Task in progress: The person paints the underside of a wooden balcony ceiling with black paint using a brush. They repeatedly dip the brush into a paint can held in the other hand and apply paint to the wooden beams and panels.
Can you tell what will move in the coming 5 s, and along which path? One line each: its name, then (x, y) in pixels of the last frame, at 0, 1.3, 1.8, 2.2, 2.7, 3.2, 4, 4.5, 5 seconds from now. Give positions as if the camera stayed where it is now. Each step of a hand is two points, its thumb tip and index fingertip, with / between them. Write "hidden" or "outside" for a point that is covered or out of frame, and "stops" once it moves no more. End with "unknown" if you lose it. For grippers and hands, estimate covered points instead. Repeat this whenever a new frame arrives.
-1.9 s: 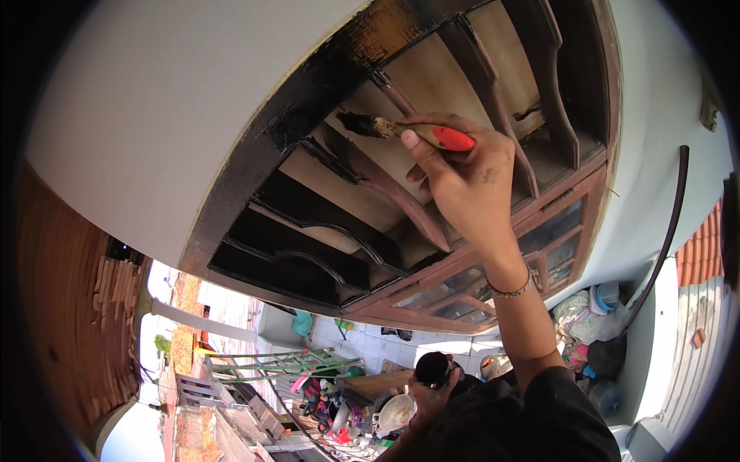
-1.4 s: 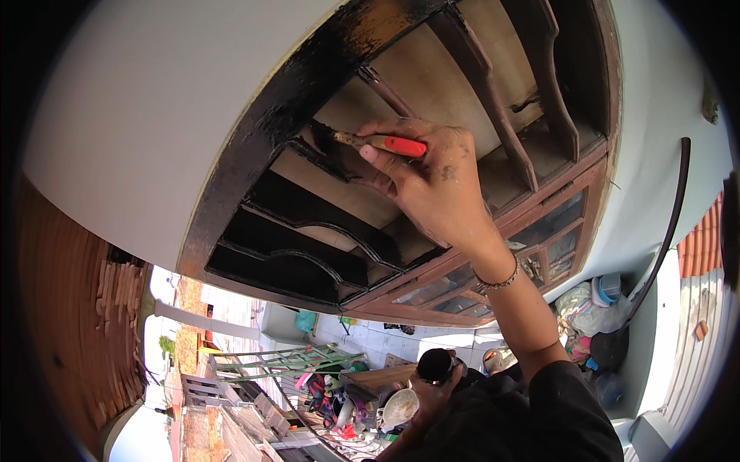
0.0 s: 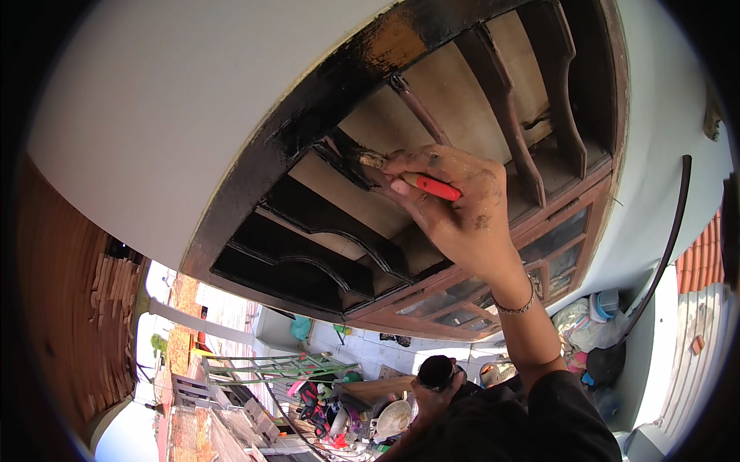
paintbrush with red-tipped handle: (399, 173) (424, 220) (437, 207) (498, 195) (430, 230) (390, 240) (464, 189) (410, 264) (429, 238)
small can of black paint: (436, 374) (438, 371) (448, 366) (443, 363) (439, 358) (425, 361) (431, 367) (421, 366) (419, 365)
left hand: (460, 373)/(450, 361) (461, 370)/(452, 362) (469, 367)/(458, 359) (463, 363)/(452, 355) (458, 360)/(448, 351) (447, 367)/(439, 357) (450, 368)/(441, 359) (443, 365)/(434, 355) (444, 362)/(428, 351)
right hand: (401, 185)/(399, 166) (440, 236)/(448, 227) (450, 223)/(452, 211) (505, 214)/(507, 198) (425, 243)/(434, 217) (377, 264)/(383, 237) (478, 196)/(482, 182) (417, 287)/(420, 269) (425, 268)/(436, 251)

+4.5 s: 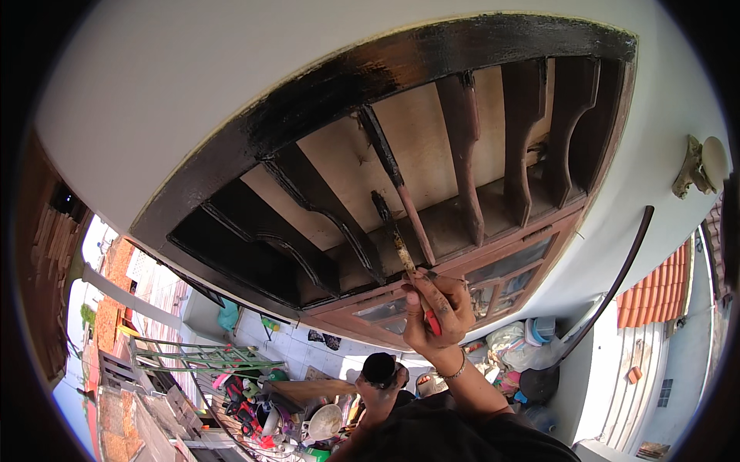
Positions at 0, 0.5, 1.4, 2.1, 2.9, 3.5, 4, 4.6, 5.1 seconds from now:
paintbrush with red-tipped handle: (407, 261) (433, 237) (459, 235) (454, 237) (458, 237) (456, 234) (426, 247) (434, 241) (437, 250)
small can of black paint: (379, 371) (377, 370) (376, 375) (386, 373) (385, 377) (391, 372) (396, 366) (391, 363) (391, 361)
left hand: (403, 371)/(394, 361) (404, 368)/(387, 356) (399, 371)/(383, 360) (410, 368)/(394, 357) (409, 373)/(394, 361) (412, 369)/(396, 357) (416, 363)/(398, 353) stops
right hand: (411, 286)/(419, 268) (423, 267)/(439, 251) (471, 268)/(468, 244) (454, 267)/(460, 253) (465, 252)/(468, 239) (465, 255)/(466, 243) (449, 274)/(444, 259) (441, 264)/(433, 252) (440, 268)/(430, 257)

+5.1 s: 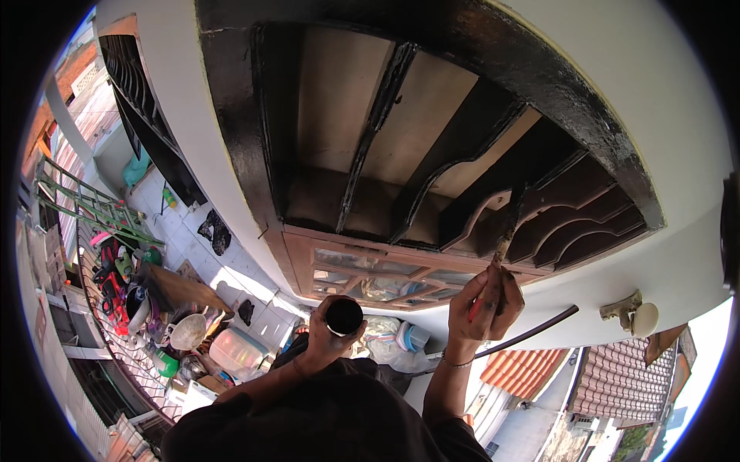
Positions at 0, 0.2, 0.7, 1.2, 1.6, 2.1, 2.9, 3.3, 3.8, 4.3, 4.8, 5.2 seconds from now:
paintbrush with red-tipped handle: (498, 254) (484, 249) (500, 247) (508, 246) (495, 252) (455, 229) (501, 238) (463, 236) (461, 237) (467, 251) (506, 248) (475, 246)
small can of black paint: (342, 318) (340, 318) (347, 318) (340, 315) (320, 310) (304, 306) (294, 314) (302, 313) (304, 314) (310, 316) stops
left hand: (366, 325)/(350, 304) (364, 325)/(348, 304) (370, 326)/(355, 305) (365, 322)/(349, 302) (345, 314)/(333, 294) (325, 313)/(315, 295) (317, 317)/(306, 300) (324, 316)/(313, 299) (325, 319)/(315, 302) (331, 319)/(322, 301) stops
right hand: (487, 268)/(493, 257) (485, 264)/(489, 252) (491, 261)/(497, 251) (510, 264)/(515, 254) (480, 266)/(491, 253) (427, 245)/(456, 232) (484, 253)/(502, 240) (450, 255)/(467, 245) (441, 256)/(462, 247) (447, 264)/(472, 258) (510, 260)/(506, 250) (471, 261)/(483, 256)

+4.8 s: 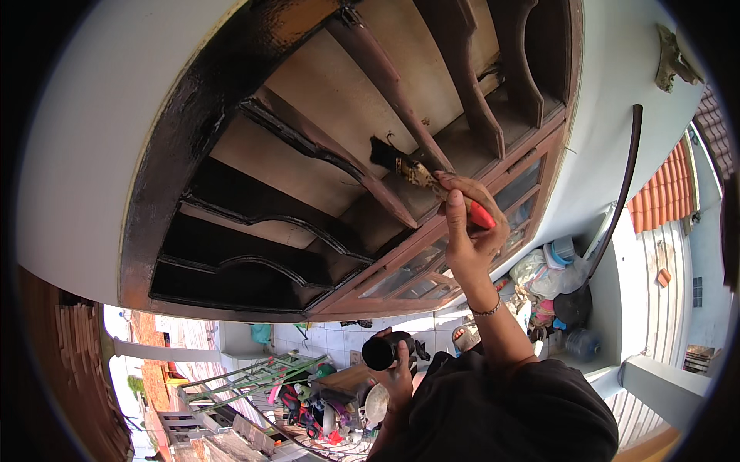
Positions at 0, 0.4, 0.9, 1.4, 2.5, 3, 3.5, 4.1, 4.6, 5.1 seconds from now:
paintbrush with red-tipped handle: (432, 185) (380, 233) (387, 221) (413, 198) (433, 177) (448, 198) (438, 186) (433, 204) (469, 157) (428, 203)
small can of black paint: (383, 352) (384, 351) (386, 354) (387, 355) (392, 353) (399, 351) (408, 347) (428, 333) (429, 324) (419, 324)
left hand: (402, 343)/(384, 333) (403, 342)/(385, 334) (407, 344)/(387, 337) (408, 344)/(388, 337) (413, 344)/(396, 336) (422, 340)/(401, 331) (427, 337)/(406, 330) (447, 326)/(423, 320) (448, 317)/(425, 310) (439, 316)/(416, 310)
right hand: (448, 193)/(439, 185) (395, 245)/(395, 233) (397, 247)/(400, 232) (436, 210)/(431, 198) (462, 174)/(456, 166) (458, 195)/(458, 184) (464, 177)/(463, 168) (437, 222)/(433, 210) (481, 164)/(478, 156) (439, 212)/(437, 203)

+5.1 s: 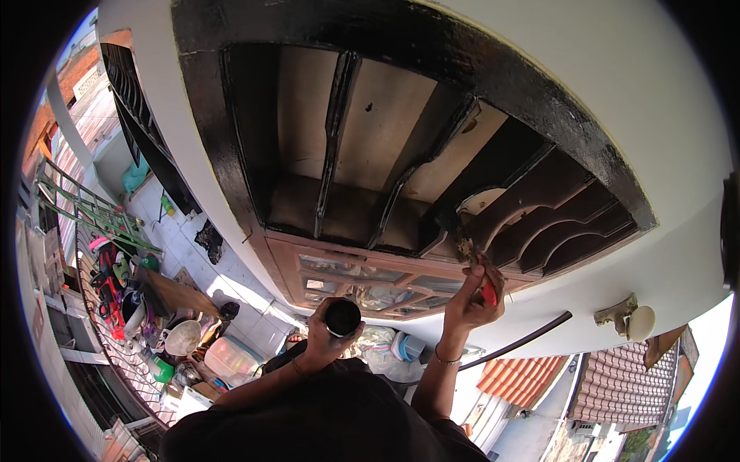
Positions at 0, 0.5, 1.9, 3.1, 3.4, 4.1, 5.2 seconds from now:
paintbrush with red-tipped handle: (472, 258) (471, 257) (479, 254) (503, 265) (511, 270) (412, 277) (432, 264)
small can of black paint: (341, 319) (338, 320) (327, 314) (323, 317) (326, 316) (326, 312) (328, 319)
left hand: (363, 326)/(347, 306) (360, 327)/(345, 308) (350, 322)/(335, 301) (344, 322)/(333, 304) (349, 324)/(335, 302) (349, 320)/(337, 299) (350, 328)/(336, 306)
right hand: (473, 269)/(477, 263) (472, 270)/(478, 263) (485, 266)/(489, 260) (523, 270)/(515, 265) (521, 276)/(513, 271) (413, 281)/(421, 276) (427, 272)/(432, 267)

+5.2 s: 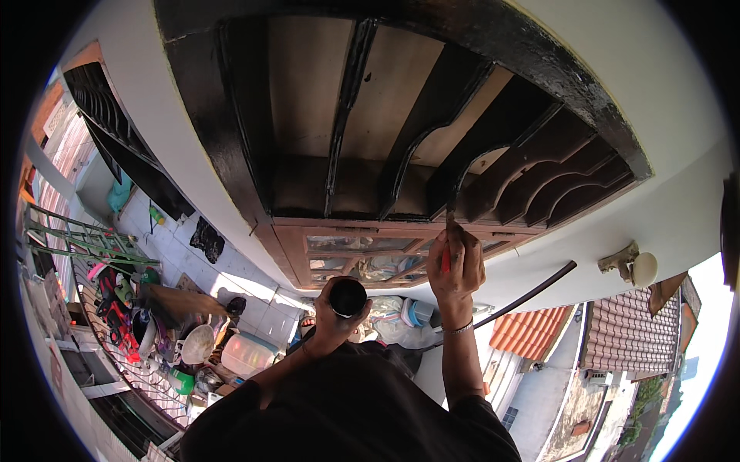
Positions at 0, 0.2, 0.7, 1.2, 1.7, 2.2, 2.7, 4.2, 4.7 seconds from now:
paintbrush with red-tipped handle: (449, 229) (447, 233) (445, 244) (455, 233) (442, 250) (457, 240) (464, 233) (472, 244) (478, 246)
small can of black paint: (347, 298) (344, 297) (341, 301) (348, 298) (342, 304) (336, 300) (330, 299) (332, 308) (336, 302)
left hand: (371, 304)/(353, 284) (368, 304)/(350, 284) (364, 304)/(347, 285) (371, 305)/(354, 285) (366, 307)/(347, 287) (360, 307)/(341, 288) stops
right hand: (444, 236)/(450, 232) (443, 235)/(449, 231) (449, 242)/(455, 235) (452, 238)/(459, 231) (444, 250)/(447, 243) (451, 243)/(459, 237) (459, 239)/(467, 238) (481, 241)/(477, 244) (472, 246)/(481, 251)

